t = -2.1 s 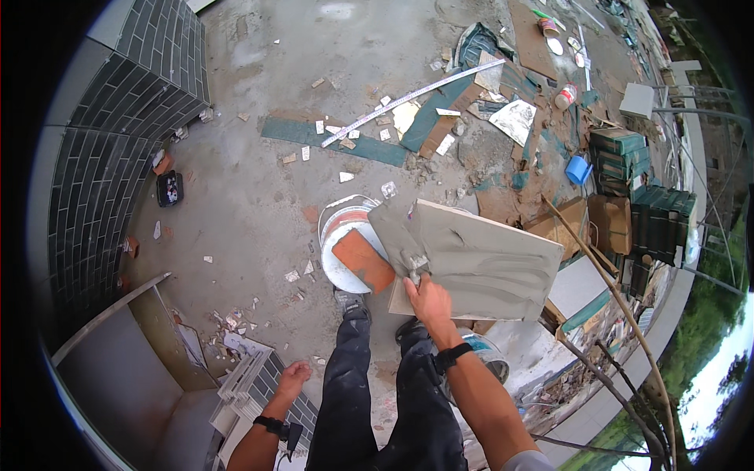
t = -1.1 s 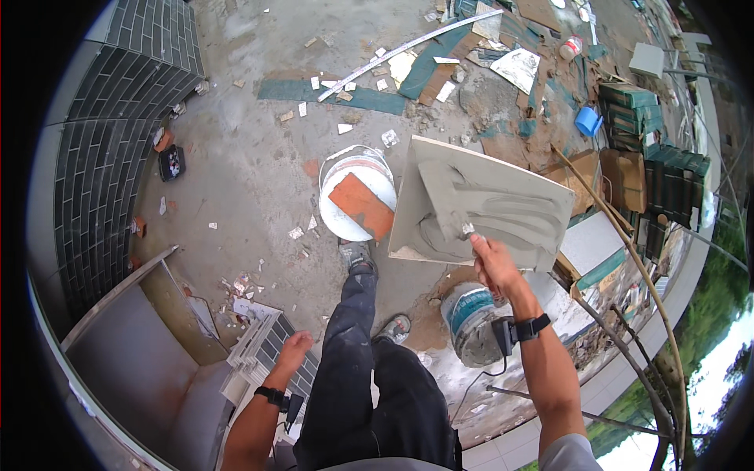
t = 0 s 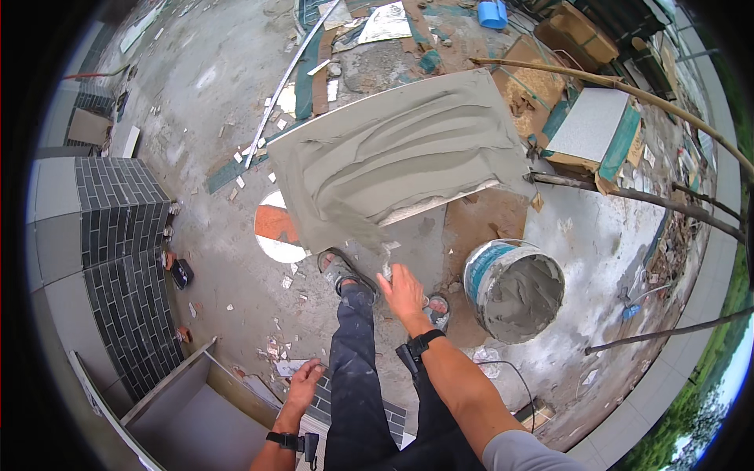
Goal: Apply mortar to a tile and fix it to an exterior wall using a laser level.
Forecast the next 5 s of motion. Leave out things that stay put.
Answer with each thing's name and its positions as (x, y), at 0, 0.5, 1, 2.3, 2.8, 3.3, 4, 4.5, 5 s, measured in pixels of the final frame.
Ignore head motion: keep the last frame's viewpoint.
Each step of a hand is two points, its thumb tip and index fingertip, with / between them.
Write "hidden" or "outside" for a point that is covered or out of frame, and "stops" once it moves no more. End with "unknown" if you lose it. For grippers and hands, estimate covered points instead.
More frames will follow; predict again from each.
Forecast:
red-handled trowel: (368, 239) (493, 226) (364, 261) (486, 253) (531, 317) (504, 288) (503, 234) (377, 177) (365, 170)
left hand: (319, 371)/(319, 364) (324, 369)/(321, 362) (314, 379)/(313, 373) (266, 335)/(272, 333) (272, 322)/(275, 319) (306, 317)/(299, 309) (298, 310)/(294, 300) (283, 359)/(288, 358) (282, 350)/(288, 346)
right hand: (376, 283)/(390, 277) (481, 258)/(477, 267) (385, 288)/(393, 283) (485, 291)/(501, 299) (527, 340)/(531, 342) (499, 311)/(501, 310) (505, 315)/(517, 301) (395, 230)/(409, 233) (372, 211)/(393, 209)

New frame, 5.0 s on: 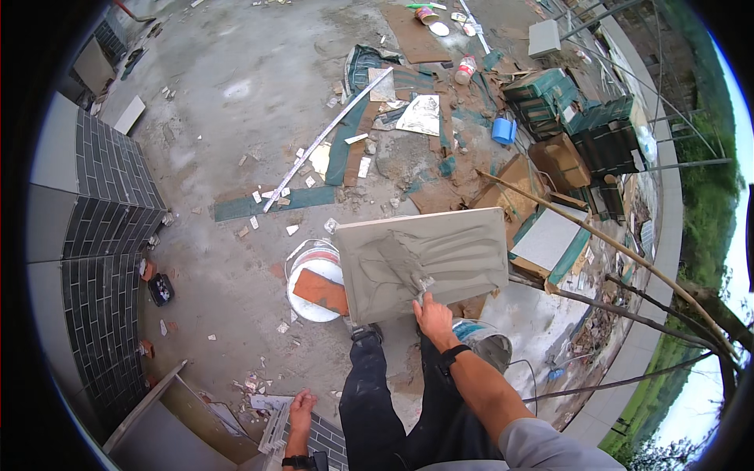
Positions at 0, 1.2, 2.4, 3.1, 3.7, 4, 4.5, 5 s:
red-handled trowel: (412, 271) (488, 259) (440, 299) (465, 301) (493, 284) (465, 307) (422, 319) (510, 299)
left hand: (308, 395)/(309, 391) (302, 396)/(301, 391) (337, 377)/(335, 375) (322, 379)/(322, 377) (312, 369)/(312, 365) (315, 382)/(315, 379) (331, 377)/(330, 374) (314, 375)/(313, 372)
right hand: (415, 303)/(428, 303) (496, 283)/(506, 282) (450, 318)/(451, 317) (475, 317)/(465, 326) (493, 310)/(501, 312) (480, 317)/(472, 329) (431, 343)/(440, 339) (510, 322)/(517, 324)

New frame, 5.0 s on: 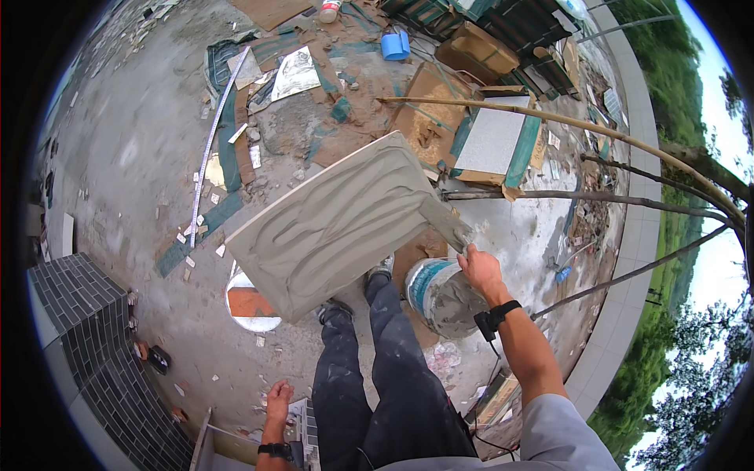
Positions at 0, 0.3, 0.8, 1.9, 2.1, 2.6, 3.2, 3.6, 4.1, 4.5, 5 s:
red-handled trowel: (452, 231) (445, 253) (435, 201) (455, 257) (452, 259) (412, 272) (332, 310) (380, 330) (407, 323) (262, 266) (279, 286)
left hand: (286, 384)/(287, 380) (294, 378)/(295, 374) (305, 368)/(305, 363) (320, 355)/(318, 349) (295, 383)/(295, 378) (306, 408)/(305, 404) (317, 414)/(316, 410) (316, 404)/(315, 399) (308, 388)/(306, 383) (311, 396)/(310, 390) (309, 416)/(309, 411)
right hand: (462, 258)/(473, 256) (459, 272)/(458, 281) (457, 219)/(457, 230) (466, 267)/(460, 278) (458, 276)/(448, 284) (417, 288)/(409, 293) (352, 328)/(355, 323) (400, 350)/(407, 345) (422, 357)/(430, 351) (281, 285)/(290, 271) (299, 288)/(299, 296)

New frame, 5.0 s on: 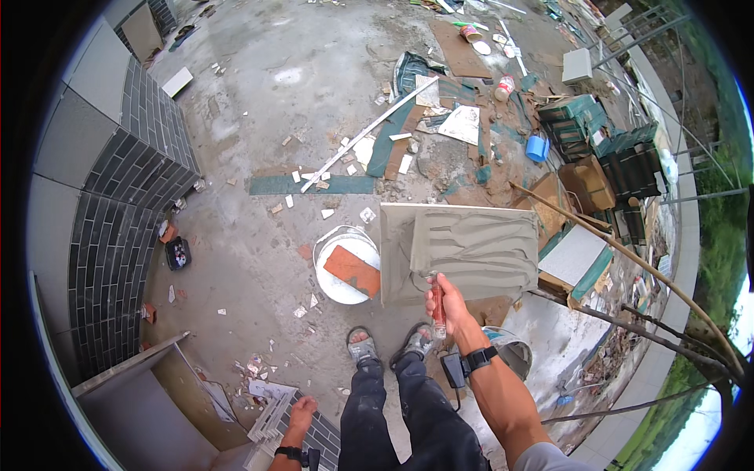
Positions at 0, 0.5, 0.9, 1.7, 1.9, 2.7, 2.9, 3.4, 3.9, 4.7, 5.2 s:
red-handled trowel: (421, 264) (410, 267) (471, 280) (549, 256) (548, 275) (454, 317) (423, 320) (475, 303) (547, 295) (484, 387) (482, 401)
left hand: (312, 401)/(313, 398) (334, 394)/(333, 389) (319, 397)/(319, 394) (400, 365)/(395, 361) (389, 363)/(385, 358) (374, 373)/(370, 368) (323, 393)/(321, 388) (308, 400)/(309, 396) (336, 384)/(335, 379) (351, 291)/(346, 297) (353, 285)/(347, 294)
right hand: (440, 274)/(430, 281) (429, 274)/(425, 285) (481, 308)/(489, 302) (561, 261)/(561, 270) (562, 286)/(562, 297) (474, 333)/(462, 341) (445, 336)/(433, 344) (482, 333)/(491, 328) (549, 322)/(556, 321) (479, 420)/(482, 401) (523, 298)/(526, 292)

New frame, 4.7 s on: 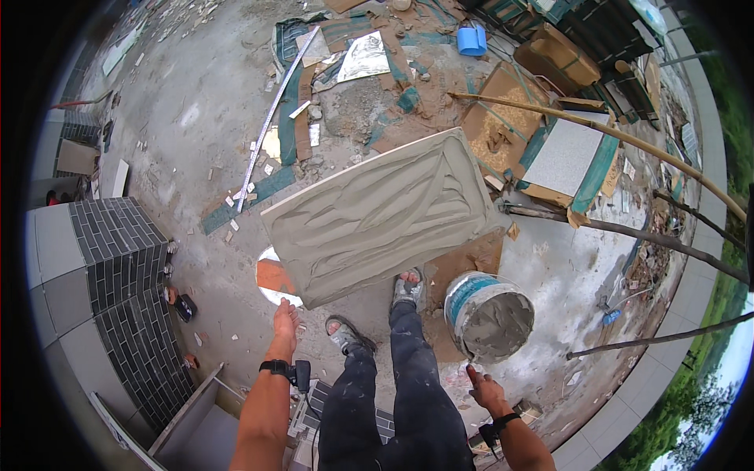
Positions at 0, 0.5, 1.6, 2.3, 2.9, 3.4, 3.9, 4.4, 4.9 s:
red-handled trowel: (475, 353) (471, 372) (471, 372) (471, 372) hidden hidden hidden hidden hidden
large mortar-backed grey tile: (382, 217) (385, 216) (370, 273) (350, 292) (350, 272) (340, 275) (214, 370) (140, 459) hidden
left hand: (284, 300)/(290, 302) (281, 295)/(292, 298) (273, 322)/(288, 326) (208, 318)/(213, 300) (220, 295)/(216, 285) (218, 300)/(219, 287) (154, 442)/(149, 409) unknown
right hand: (472, 393)/(475, 370) (494, 239)/(500, 227) (480, 302)/(485, 294) (511, 328)/(515, 313) (469, 260)/(462, 260) (443, 245)/(437, 245) (229, 285)/(229, 277) (91, 409)/(93, 404) unknown

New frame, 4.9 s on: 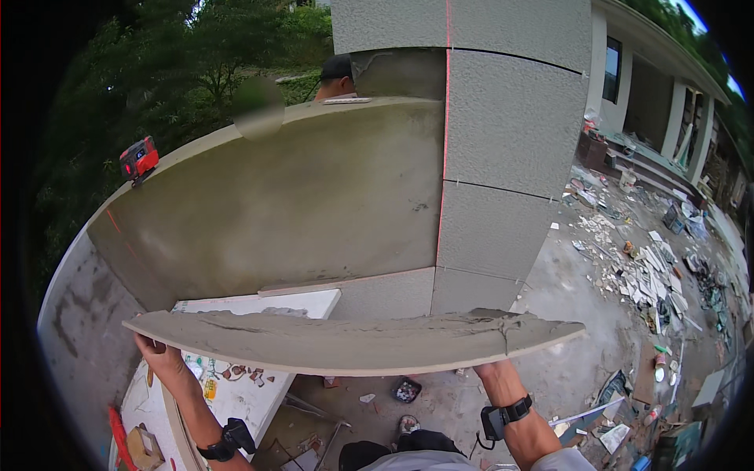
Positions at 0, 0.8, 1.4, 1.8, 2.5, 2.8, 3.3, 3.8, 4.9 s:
large mortar-backed grey tile: (348, 341) (339, 243) (347, 246) (350, 246) (332, 245) (332, 249) (332, 251) (330, 254) (355, 255)
left hand: (168, 326)/(144, 313) (214, 235)/(194, 238) (222, 234)/(202, 236) (225, 235)/(206, 236) (236, 234)/(211, 238) (236, 240)/(211, 243) (237, 241)/(212, 243) (244, 241)/(215, 244) (225, 244)/(207, 244)
right hand: (497, 319)/(482, 311) (437, 264)/(427, 274) (440, 264)/(430, 275) (444, 265)/(435, 276) (440, 257)/(433, 268) (440, 255)/(434, 269) (440, 254)/(436, 271) (442, 254)/(440, 272) (430, 257)/(425, 271)

